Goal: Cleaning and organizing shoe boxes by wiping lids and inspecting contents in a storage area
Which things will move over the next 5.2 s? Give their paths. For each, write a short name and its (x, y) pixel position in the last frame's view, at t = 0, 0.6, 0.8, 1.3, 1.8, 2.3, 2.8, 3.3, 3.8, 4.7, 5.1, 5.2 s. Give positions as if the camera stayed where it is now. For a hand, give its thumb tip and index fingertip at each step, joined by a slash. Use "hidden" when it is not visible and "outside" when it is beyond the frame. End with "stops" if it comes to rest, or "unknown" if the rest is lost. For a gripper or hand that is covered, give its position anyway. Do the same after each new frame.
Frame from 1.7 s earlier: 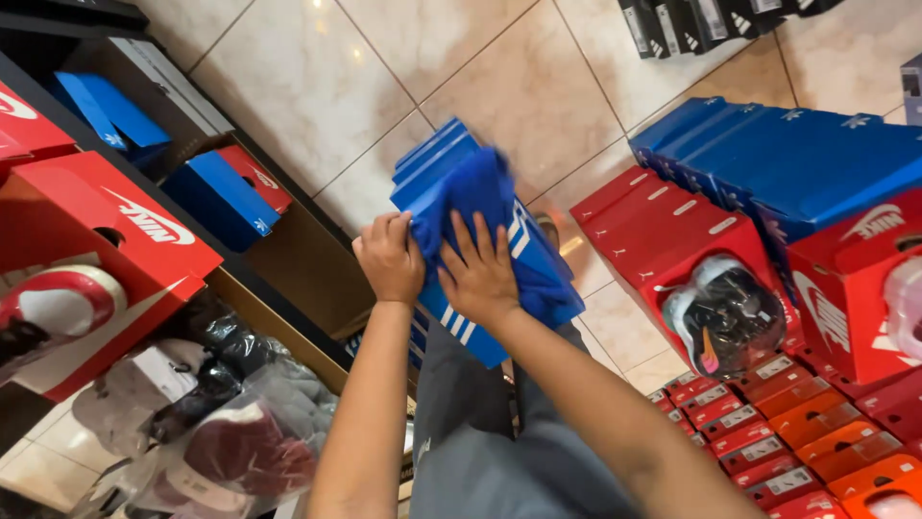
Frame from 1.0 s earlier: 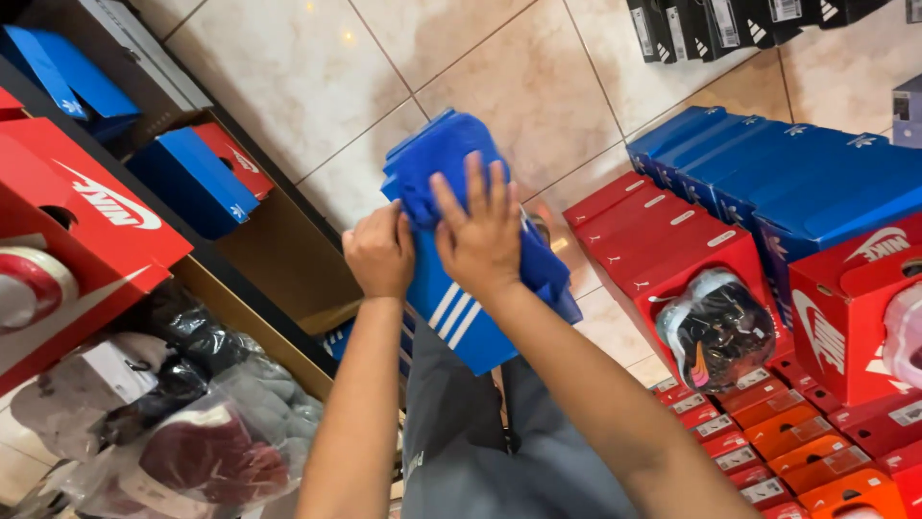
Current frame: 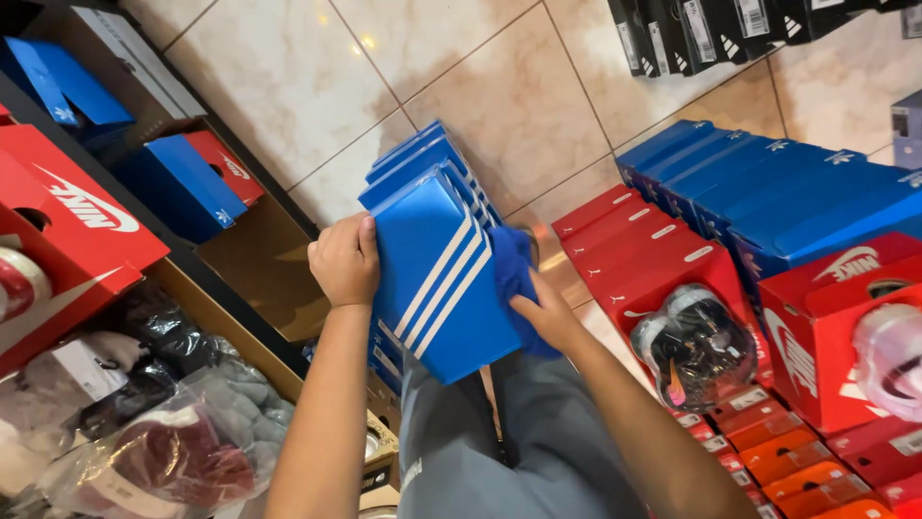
blue Adidas shoe box with white stripes: (441, 280) (444, 272) (450, 272) (455, 258) (447, 264) (468, 255) (603, 117) (654, 68) (631, 74) (640, 46) outside (659, 16)
dark blue cloth: (519, 281) (540, 309) (490, 387) (484, 345) (513, 333) (551, 307) (641, 214) (736, 130) (729, 78) (758, 36) outside (626, 20)
left hand: (371, 216)/(372, 215) (369, 213)/(370, 218) (367, 214)/(369, 218) (375, 205)/(375, 207) (374, 210)/(372, 216) (397, 187)/(395, 191) outside outside outside outside (682, 55)/outside (670, 96)/(693, 29)
right hand: (508, 300)/(505, 263) (535, 325)/(533, 293) (540, 336)/(536, 328) (551, 308)/(545, 307) (564, 299)/(556, 298) (586, 277)/(575, 273) (697, 167)/(692, 171) (657, 151)/(699, 125) (651, 88)/(709, 20) (703, 69)/(753, 37) (768, 23)/outside (724, 65)/(750, 30)

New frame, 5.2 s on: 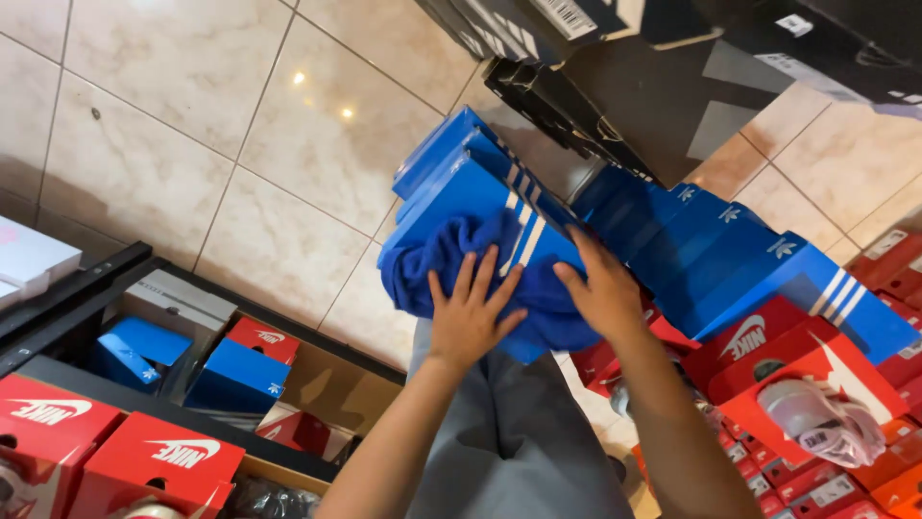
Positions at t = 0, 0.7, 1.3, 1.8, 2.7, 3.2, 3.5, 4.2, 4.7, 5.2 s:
blue Adidas shoe box with white stripes: (497, 245) (497, 254) (492, 256) (498, 256) (519, 269) (519, 263) (519, 269) (454, 318) (452, 310) (446, 311)
dark blue cloth: (468, 274) (415, 198) (405, 290) (554, 354) (611, 300) (556, 369) (594, 359) (398, 381) (399, 403) (422, 357)
left hand: (525, 310)/(518, 266) (377, 218)/(382, 213) (425, 290)/(425, 283) (526, 304)/(508, 293) (504, 270)/(479, 228) (491, 216)/(439, 180) (488, 220)/(442, 181) (259, 392)/(323, 350) (290, 366)/(333, 329) (293, 366)/(332, 333)
right hand: (558, 269)/(571, 228) (565, 255)/(570, 222) (567, 259)/(569, 226) (570, 256)/(574, 222) (617, 324)/(643, 307) (594, 324)/(599, 310) (602, 325)/(604, 300) (390, 431)/(383, 386) (394, 432)/(369, 415) (408, 393)/(381, 376)

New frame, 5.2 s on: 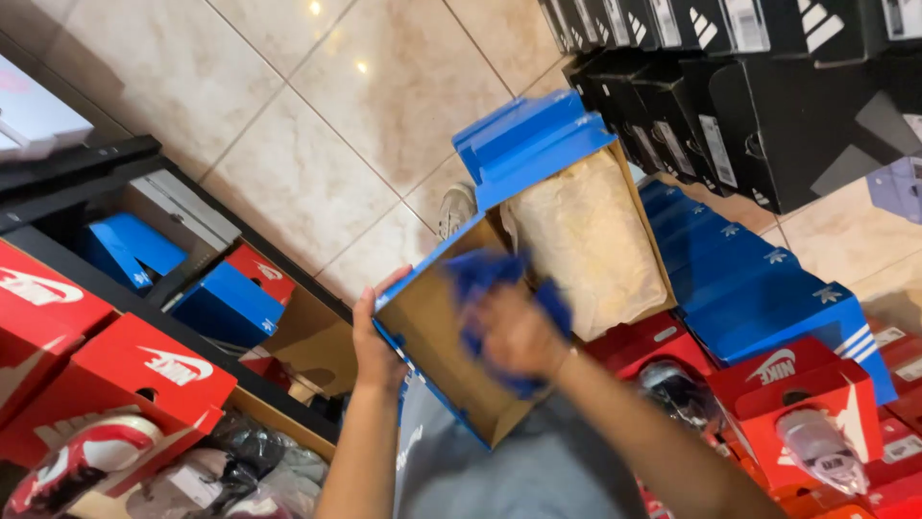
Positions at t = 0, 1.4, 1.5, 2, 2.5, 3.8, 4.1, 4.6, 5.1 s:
blue Adidas shoe box with white stripes: (526, 274) (541, 287) (541, 293) (588, 283) (604, 256) outside outside outside outside
dark blue cloth: (504, 310) (504, 326) (498, 304) (645, 416) (602, 370) outside outside outside outside
left hand: (368, 289)/(405, 269) (383, 289)/(416, 267) (380, 289)/(414, 267) (425, 282)/(486, 248) (589, 197)/(574, 150) outside outside outside outside
right hand: (482, 341)/(459, 319) (484, 373)/(461, 339) (467, 341)/(450, 304) (663, 394)/(641, 378) (626, 329)/(608, 320) outside outside outside outside

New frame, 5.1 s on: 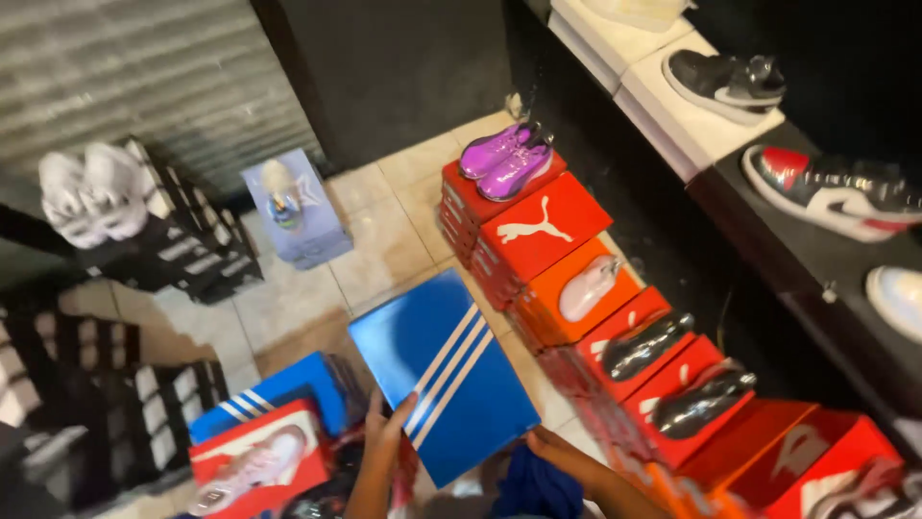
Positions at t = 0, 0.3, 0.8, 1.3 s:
blue Adidas shoe box with white stripes: (444, 375) (457, 332) (375, 229) (343, 160)
dark blue cloth: (537, 484) (544, 418) (465, 296) (432, 224)
left hand: (413, 402)/(401, 383) (428, 355)/(420, 346) (341, 235)/(332, 240) (310, 168)/(289, 171)
right hand: (531, 439)/(515, 436) (532, 373)/(519, 372) (452, 261)/(449, 276) (416, 187)/(423, 201)

